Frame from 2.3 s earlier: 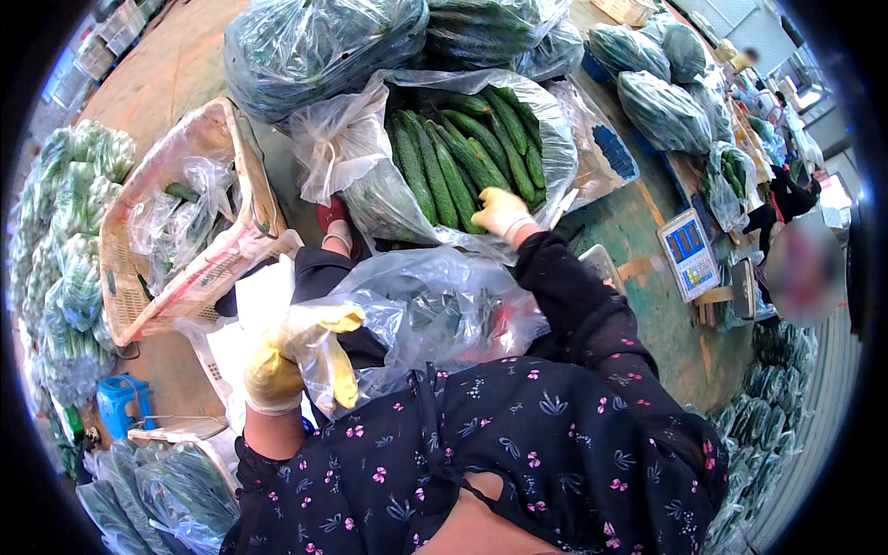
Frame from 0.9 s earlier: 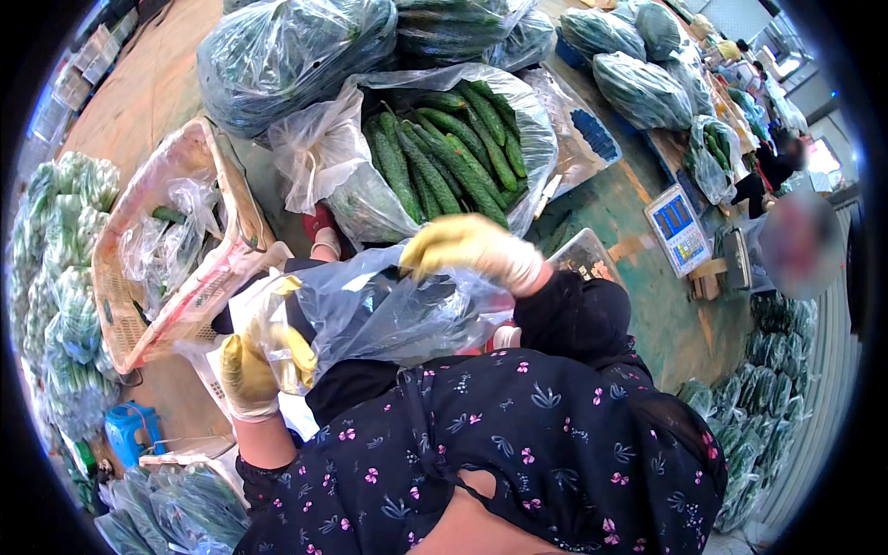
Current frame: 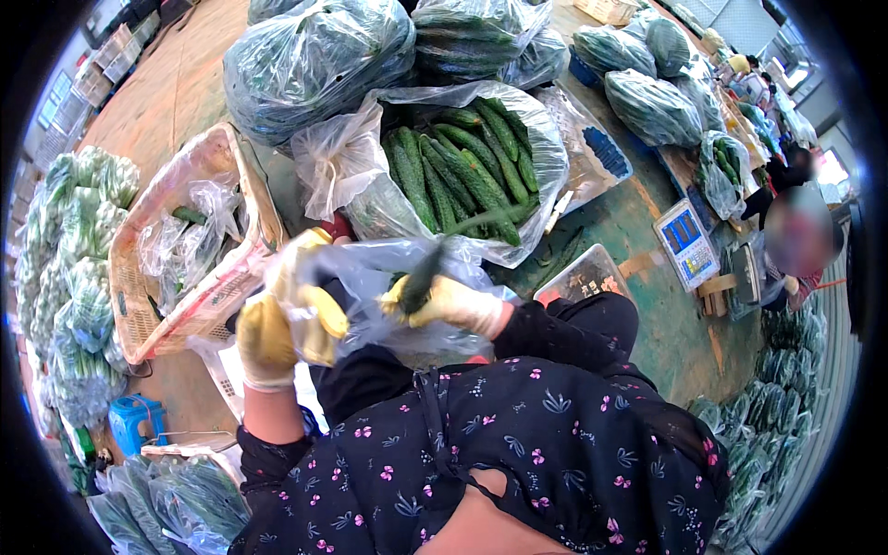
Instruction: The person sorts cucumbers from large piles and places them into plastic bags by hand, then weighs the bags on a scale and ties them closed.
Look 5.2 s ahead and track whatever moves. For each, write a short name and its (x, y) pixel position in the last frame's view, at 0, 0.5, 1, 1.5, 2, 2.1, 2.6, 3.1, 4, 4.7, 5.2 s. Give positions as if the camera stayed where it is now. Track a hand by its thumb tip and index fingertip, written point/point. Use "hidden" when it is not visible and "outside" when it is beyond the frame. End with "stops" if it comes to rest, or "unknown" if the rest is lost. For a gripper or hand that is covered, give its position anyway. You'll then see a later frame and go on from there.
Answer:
clear plastic bag: (382, 294) (376, 292) (397, 298) (392, 297) (403, 298) (403, 298) (410, 287) (403, 285) (402, 291) stops
pair of green cucumbers: hidden hidden hidden hidden (556, 253) (556, 253) (556, 253) (571, 252) (604, 249) (447, 155) hidden
left hand: (242, 302)/(299, 256) (237, 297)/(289, 260) (252, 325)/(291, 345) (266, 336)/(298, 329) (211, 324)/(216, 305) (208, 323)/(199, 298) (335, 313)/(316, 286) (337, 309)/(324, 280) (338, 304)/(325, 285) stops
right hand: (414, 328)/(388, 304) (467, 314)/(440, 306) (498, 237)/(513, 222) (452, 213)/(465, 195) (579, 186)/(573, 184) (595, 201)/(590, 203) (559, 251)/(560, 257) (560, 254)/(579, 254) (607, 206)/(610, 207) (438, 152)/(442, 141) (491, 213)/(506, 203)

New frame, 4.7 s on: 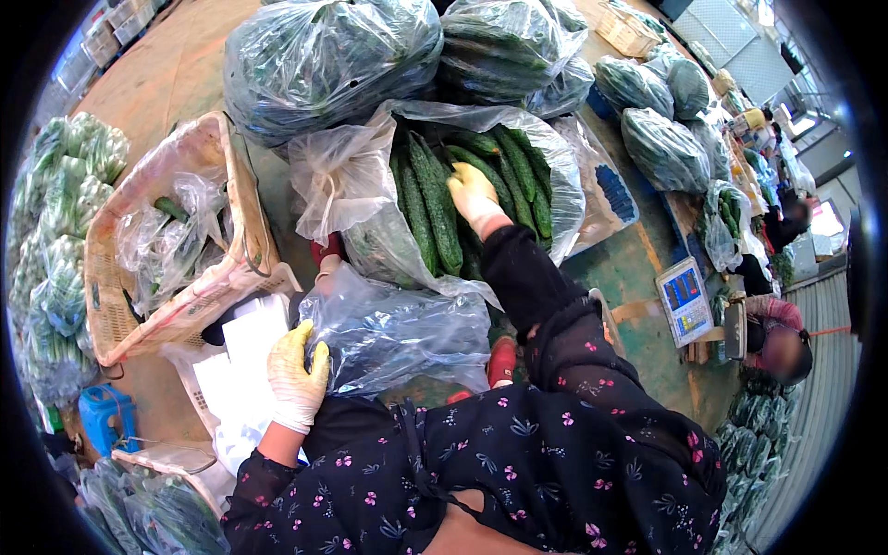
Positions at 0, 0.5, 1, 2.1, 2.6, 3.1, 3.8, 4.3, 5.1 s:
stack of white plastic bags: (247, 375) (247, 375) (247, 375) (273, 379) (205, 411) (248, 407) (256, 349) (246, 372) (222, 375)
green cucumber: (496, 219) (494, 216) (499, 249) hidden hidden hidden hidden hidden hidden
left hand: (321, 349)/(306, 328) (323, 346)/(309, 326) (328, 347)/(312, 326) (219, 391)/(220, 392) (148, 389)/(144, 382) (274, 415)/(217, 396) (208, 354)/(204, 344) (189, 415)/(178, 402) (275, 395)/(280, 382)
right hand: (451, 179)/(456, 166) (497, 251)/(513, 241) (512, 274)/(499, 277) (514, 290)/(505, 282) (318, 373)/(291, 342) (241, 374)/(247, 356) (257, 348)/(237, 310) (443, 314)/(445, 277) (502, 301)/(493, 286)

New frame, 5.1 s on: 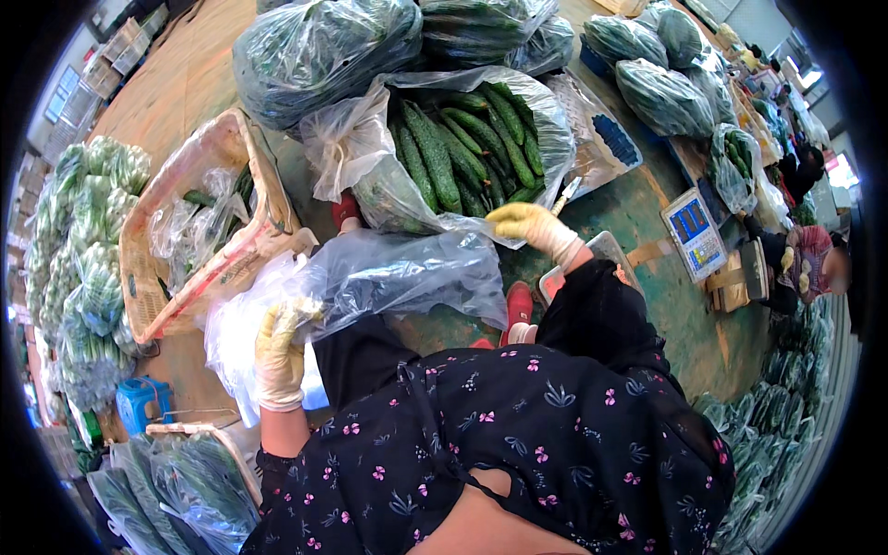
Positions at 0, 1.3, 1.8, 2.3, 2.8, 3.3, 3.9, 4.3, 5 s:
clear plastic bag: (402, 277) (397, 268) (376, 277) (407, 246) (421, 269) (404, 270) (406, 278) (403, 276) (376, 218)
long green cucumber: (433, 155) (452, 148) (364, 250) (411, 241) (411, 241) (411, 241) hidden hidden hidden
green cucumber: hidden hidden hidden (510, 141) (507, 150) (404, 273) (397, 268) (397, 268) hidden
long green cucumber: hidden (433, 152) (433, 152) (433, 152) (433, 152) (433, 152) (431, 151) (434, 144) (394, 225)
left hand: (289, 315)/(294, 306) (320, 310)/(316, 296) (282, 299)/(293, 245) (283, 289)/(300, 241) (285, 346)/(321, 343) (275, 324)/(312, 266) (277, 324)/(318, 264) (272, 310)/(312, 256) (267, 158)/(301, 128)
right hand: (497, 230)/(489, 219) (488, 179)/(474, 185) (394, 277)/(381, 259) (513, 183)/(516, 177) (515, 178)/(519, 165) (429, 288)/(413, 273) (445, 205)/(465, 191) (454, 177)/(445, 193) (426, 252)/(420, 232)

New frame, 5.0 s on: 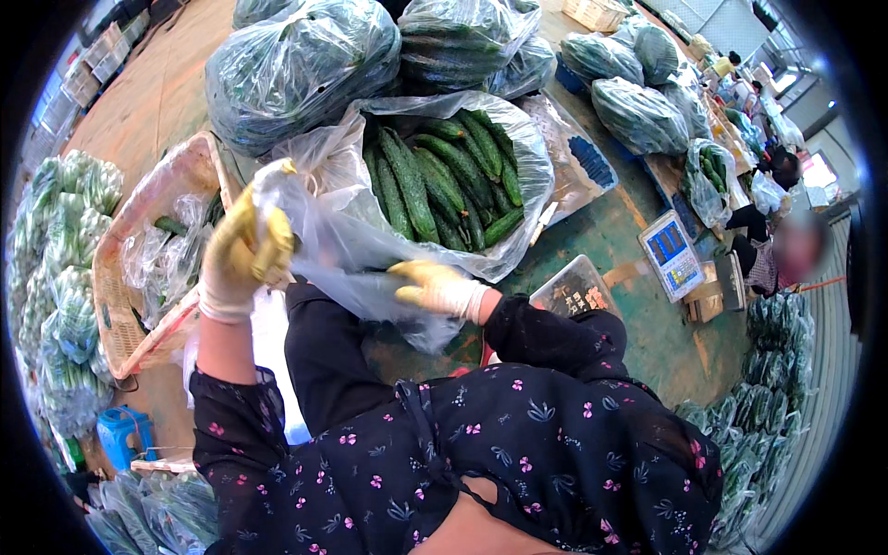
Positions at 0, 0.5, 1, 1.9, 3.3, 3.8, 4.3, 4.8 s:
clear plastic bag: (354, 264) (393, 275) (372, 283) (363, 296) (369, 252) (370, 254) (355, 252) (373, 286)
curved green cucumber: (458, 164) (458, 164) (447, 157) (388, 270) (381, 265) (381, 265) hidden hidden
thick green cucumber: hidden (437, 132) (437, 132) (437, 132) (424, 141) (448, 142) (397, 272) hidden
left hand: (239, 214)/(273, 174) (240, 284)/(278, 246) (230, 318)/(262, 262) (224, 309)/(269, 253) (226, 296)/(270, 234) (223, 295)/(273, 223) (186, 234)/(238, 195) (249, 296)/(284, 242)
right hand: (405, 294)/(397, 271) (488, 182)/(483, 182) (458, 177)/(459, 186) (445, 275)/(435, 251) (441, 157)/(440, 141) (471, 158)/(454, 161) (426, 273)/(422, 253) (450, 200)/(462, 195)

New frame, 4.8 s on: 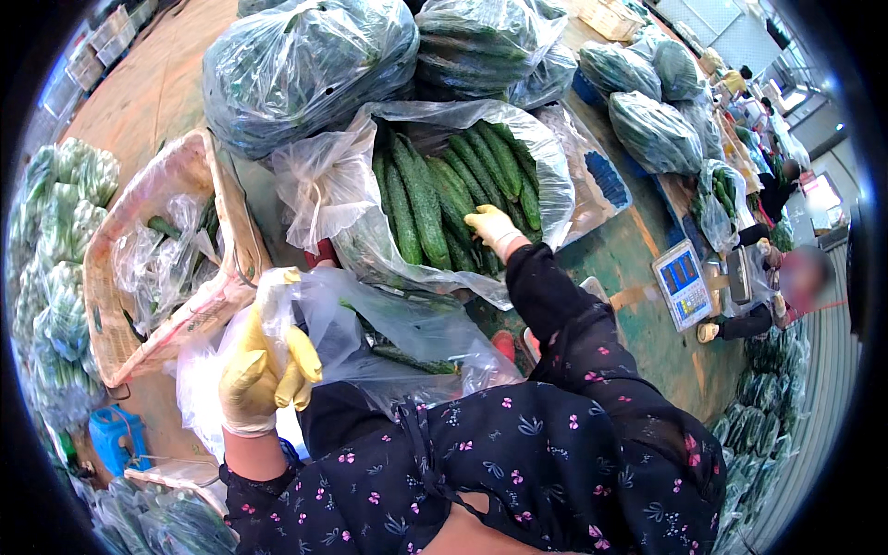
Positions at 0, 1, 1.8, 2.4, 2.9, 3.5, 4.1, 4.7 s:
clear plastic bag: (391, 340) (414, 354) (400, 321) (378, 316) (393, 301) (364, 309) (364, 303) (366, 317)
green cucumber: (455, 190) (463, 189) (413, 302) (378, 314) stops
short green cucumber: hidden hidden hidden hidden hidden (497, 151) (485, 153) (467, 173)
left hand: (249, 356)/(286, 279) (245, 350)/(286, 274) (171, 216)/(259, 191) (195, 235)/(235, 220) (180, 153)/(245, 145) (173, 213)/(206, 197) (169, 226)/(206, 207) (159, 263)/(199, 234)
right hand: (463, 216)/(475, 210) (497, 209)/(467, 219) (467, 315)/(466, 295) (485, 299)/(464, 295) (511, 207)/(516, 201) (512, 180)/(517, 154) (489, 181)/(501, 161) (478, 170)/(469, 188)

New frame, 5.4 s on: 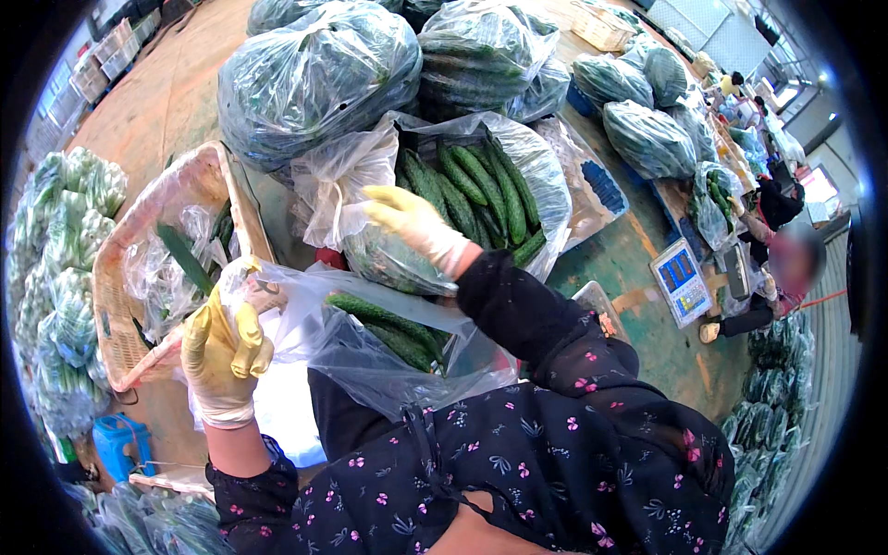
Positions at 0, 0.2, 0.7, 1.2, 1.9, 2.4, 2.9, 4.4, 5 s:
clear plastic bag: (388, 333) (392, 330) (395, 321) (393, 345) (342, 379) (367, 378) (377, 378) (411, 333) (407, 350)
short green cucumber: (185, 258) (204, 278) (204, 278) (204, 278) hidden hidden hidden hidden hidden
tapered green cucumber: (473, 173) (473, 173) (485, 176) (474, 197) (320, 261) (166, 239) (189, 231) stops
long green cucumber: hidden hidden hidden hidden hidden hidden (518, 196) (523, 155) (522, 185)
left hand: (194, 307)/(239, 265) (194, 306)/(241, 265) (195, 291)/(239, 253) (196, 318)/(234, 278) (208, 356)/(229, 327) (229, 370)/(258, 347) (222, 349)/(264, 331) (215, 306)/(253, 286) (225, 304)/(268, 307)
right hand: (367, 209)/(366, 193) (479, 209)/(484, 193) (484, 203)/(490, 204) (493, 211)/(457, 221) (340, 342)/(325, 324) (152, 282)/(149, 289) (438, 351)/(428, 343) (525, 193)/(540, 170) (532, 233)/(493, 225)

